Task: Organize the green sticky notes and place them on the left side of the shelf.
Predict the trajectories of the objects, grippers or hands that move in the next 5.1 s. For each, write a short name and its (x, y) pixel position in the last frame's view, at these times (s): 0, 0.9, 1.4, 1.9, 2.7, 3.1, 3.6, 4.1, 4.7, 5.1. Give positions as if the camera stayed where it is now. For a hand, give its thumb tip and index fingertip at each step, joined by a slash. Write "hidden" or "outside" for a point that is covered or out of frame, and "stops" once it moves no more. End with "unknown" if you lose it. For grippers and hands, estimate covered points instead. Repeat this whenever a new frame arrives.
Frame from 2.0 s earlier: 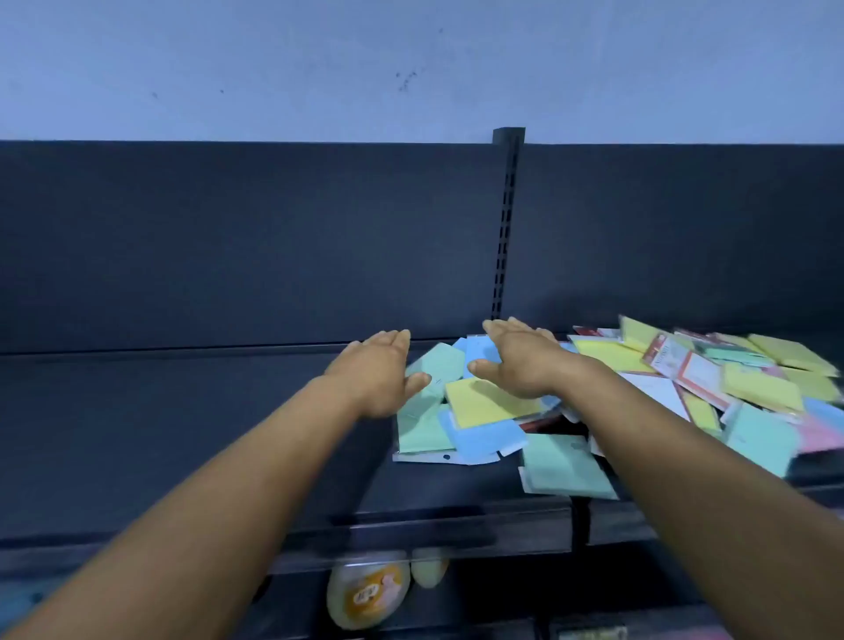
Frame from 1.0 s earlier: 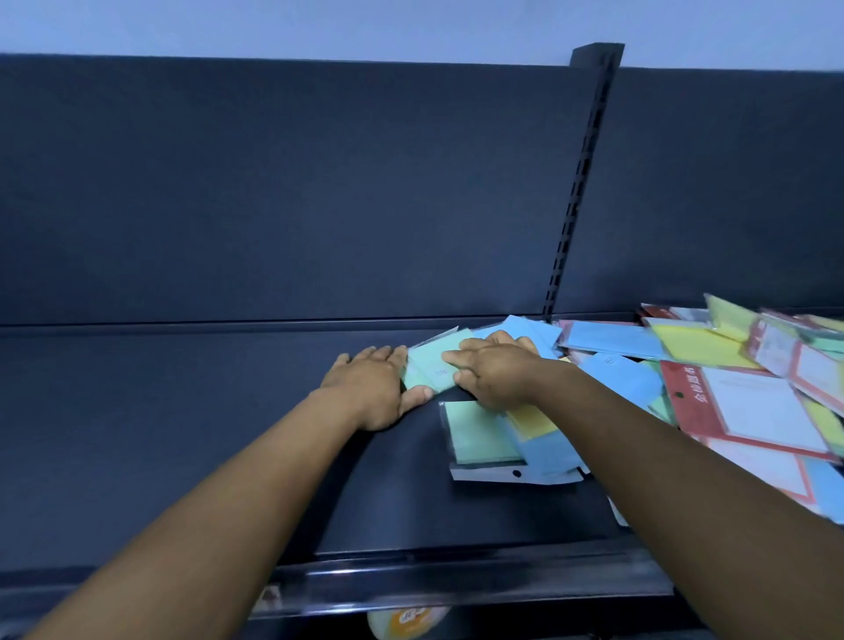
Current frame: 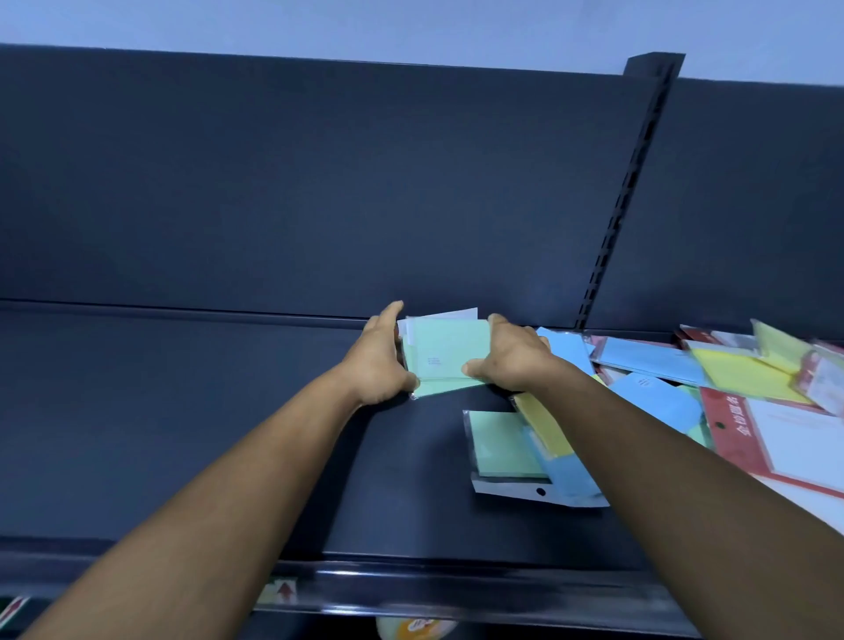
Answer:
green sticky note packs: (446, 352) (180, 351) outside (27, 326) (76, 330) (41, 321) (46, 326) stops
left hand: (416, 384)/(399, 301) (49, 377)/(85, 371) outside outside outside outside/(4, 297) (108, 384)/(140, 317) (356, 436)/(368, 362) (522, 422)/(516, 366) (535, 371)/(540, 343)
right hand: (466, 360)/(489, 331) (245, 349)/(253, 358) (2, 368)/(4, 374) (25, 325)/(33, 327) (38, 336)/(56, 325) (17, 344)/(78, 304) (137, 387)/(207, 344) (372, 435)/(431, 388) (560, 436)/(605, 398) (569, 382)/(583, 370)

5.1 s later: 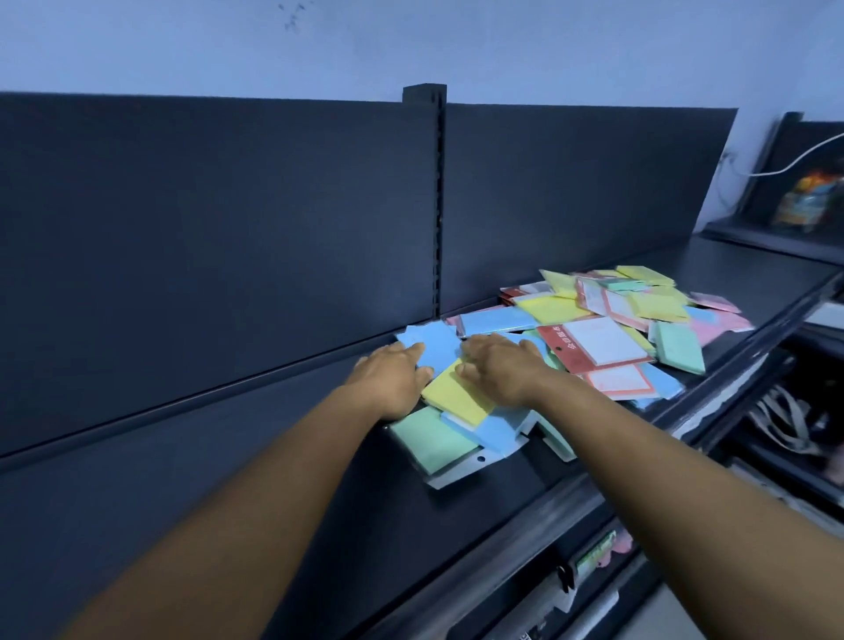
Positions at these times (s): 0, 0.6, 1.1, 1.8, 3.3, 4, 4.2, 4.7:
wide blue sticky note pack: (434, 343) (410, 350) (439, 329) (437, 326) outside outside outside outside
wide blue sticky note pack: (497, 319) (497, 319) (497, 319) (489, 320) outside outside outside outside
left hand: (428, 363)/(419, 338) (426, 376)/(390, 335) (419, 343)/(416, 331) (417, 329)/(418, 317) outside outside outside outside
right hand: (458, 361)/(460, 347) (471, 353)/(467, 361) (514, 323)/(505, 339) (498, 324)/(498, 291) outside outside outside outside

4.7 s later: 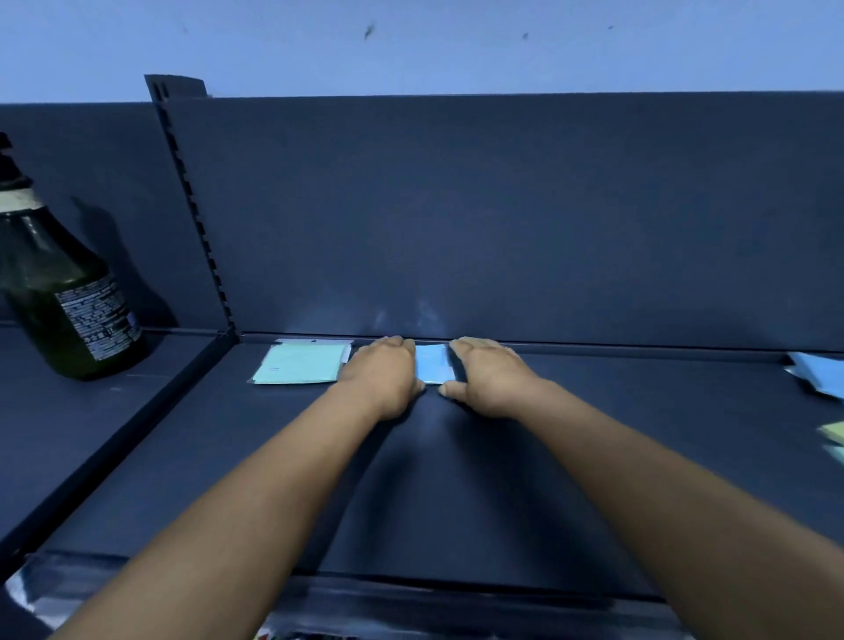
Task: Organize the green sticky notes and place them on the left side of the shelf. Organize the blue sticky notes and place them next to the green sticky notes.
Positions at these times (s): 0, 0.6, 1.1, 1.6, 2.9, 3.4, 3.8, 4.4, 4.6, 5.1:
wide blue sticky note pack: (429, 363) (404, 362) stops
wide blue sticky note pack: (430, 367) (384, 365) stops
yellow sticky note pack: (833, 431) (833, 431) (833, 431) outside (807, 396) (600, 412) (502, 379) (485, 367) (528, 368) (528, 368)
square blue sticky note pack: outside outside outside outside outside (792, 412) (601, 380) (545, 356) (513, 352) (402, 385)
left hand: (424, 373)/(409, 339) (652, 404)/(624, 338) outside/(843, 378) outside (829, 414)/(819, 390) (590, 404)/(567, 395) (482, 372)/(464, 360) (472, 339)/(466, 321) (482, 330)/(468, 340) (400, 400)/(385, 344)
right hand: (439, 384)/(452, 341) (656, 406)/(674, 346) outside outside outside (814, 396)/(759, 382) (625, 356)/(610, 347) (565, 331)/(560, 326) (532, 326)/(527, 321) (421, 358)/(424, 348)

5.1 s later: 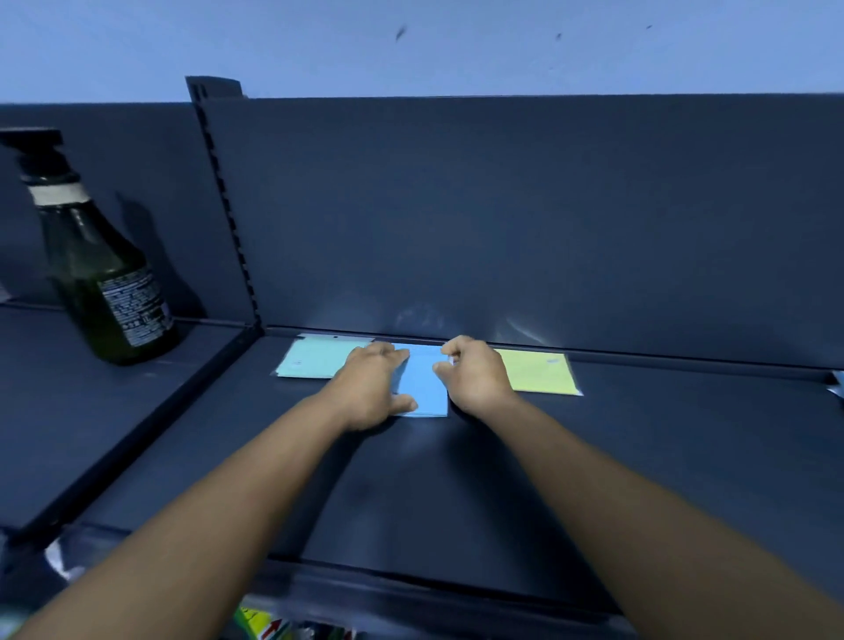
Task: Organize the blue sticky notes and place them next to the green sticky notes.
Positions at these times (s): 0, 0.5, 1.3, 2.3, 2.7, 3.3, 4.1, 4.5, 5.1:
left hand: (418, 400)/(405, 344) (450, 390)/(441, 338) (811, 454)/(768, 375) outside outside outside outside outside outside
right hand: (440, 359)/(444, 349) (459, 372)/(476, 343) (828, 444)/(839, 390) outside outside outside outside outside outside

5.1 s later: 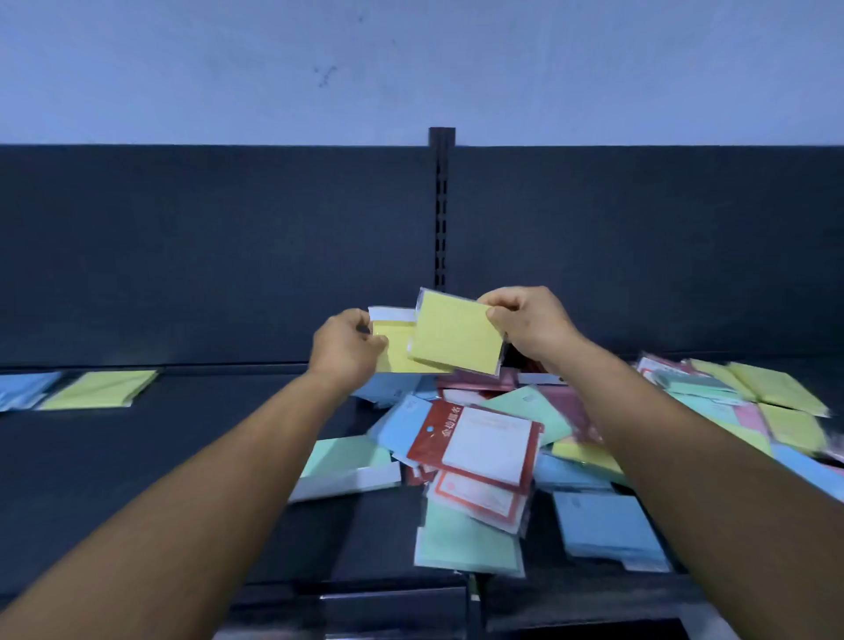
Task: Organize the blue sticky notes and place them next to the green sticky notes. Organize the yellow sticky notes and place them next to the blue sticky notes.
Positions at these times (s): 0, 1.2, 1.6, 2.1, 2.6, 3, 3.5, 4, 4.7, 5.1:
yellow sticky note pack with white header: (400, 342) (83, 406) (102, 403) (83, 401) stops
yellow sticky note pack: (456, 333) (91, 411) (102, 407) (77, 405) stops
red-backed white note pack: (477, 443) (477, 443) (477, 443) (477, 443) (477, 443) (477, 443) (475, 440) (487, 439) (431, 398) (392, 382)
white note pack with orange border: (476, 497) (476, 497) (476, 497) (476, 497) (476, 497) (476, 497) (476, 497) (476, 497) (476, 478) (459, 430)
left hand: (380, 335)/(378, 338) (22, 400)/(24, 397) (67, 425)/(62, 407) (142, 401)/(145, 347) (280, 410)/(279, 352) (389, 445)/(380, 390) (457, 470)/(444, 436) (454, 445)/(443, 393) (412, 415)/(415, 411) (369, 401)/(374, 388)
right hand: (496, 311)/(473, 314) (78, 436)/(106, 403) (89, 422)/(106, 411) (146, 404)/(188, 359) (283, 413)/(318, 367) (415, 437)/(432, 385) (473, 481)/(510, 398) (491, 426)/(514, 410) (474, 479)/(540, 435) (487, 431)/(501, 429)

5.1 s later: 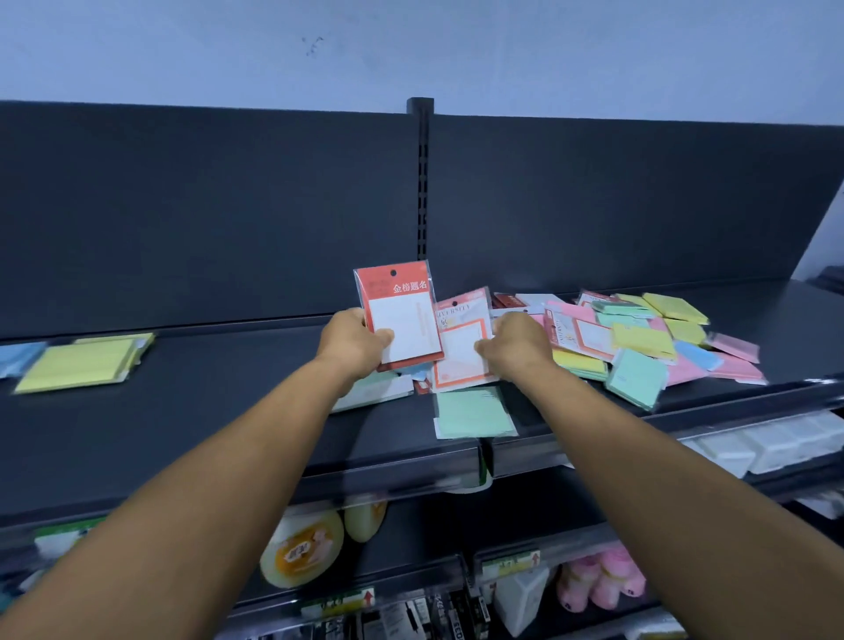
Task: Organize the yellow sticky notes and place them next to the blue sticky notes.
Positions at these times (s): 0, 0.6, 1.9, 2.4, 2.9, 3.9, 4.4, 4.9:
red-backed white note pack: (400, 314) (226, 320) (196, 302) stops
white note pack with orange border: (463, 339) (301, 313) (268, 298) stops
square blue sticky note pack: (385, 325) (385, 325) (385, 325) (385, 325) (385, 325) (393, 320) (397, 321) (368, 305)
square blue sticky note pack: (405, 350) (405, 350) (405, 350) (405, 350) (405, 350) (402, 349) (419, 338) (414, 317)
left hand: (386, 327)/(386, 319) (208, 331)/(211, 329) (185, 328)/(155, 311) (229, 358)/(212, 307) (338, 377)/(331, 325) (385, 328)/(362, 321) (393, 328)/(363, 321) (341, 313)/(349, 322)
right hand: (481, 342)/(491, 341) (337, 316)/(327, 324) (291, 307)/(302, 312) (259, 342)/(294, 308) (356, 365)/(386, 336) (404, 360)/(419, 319) (439, 332)/(439, 307) (442, 306)/(431, 300)

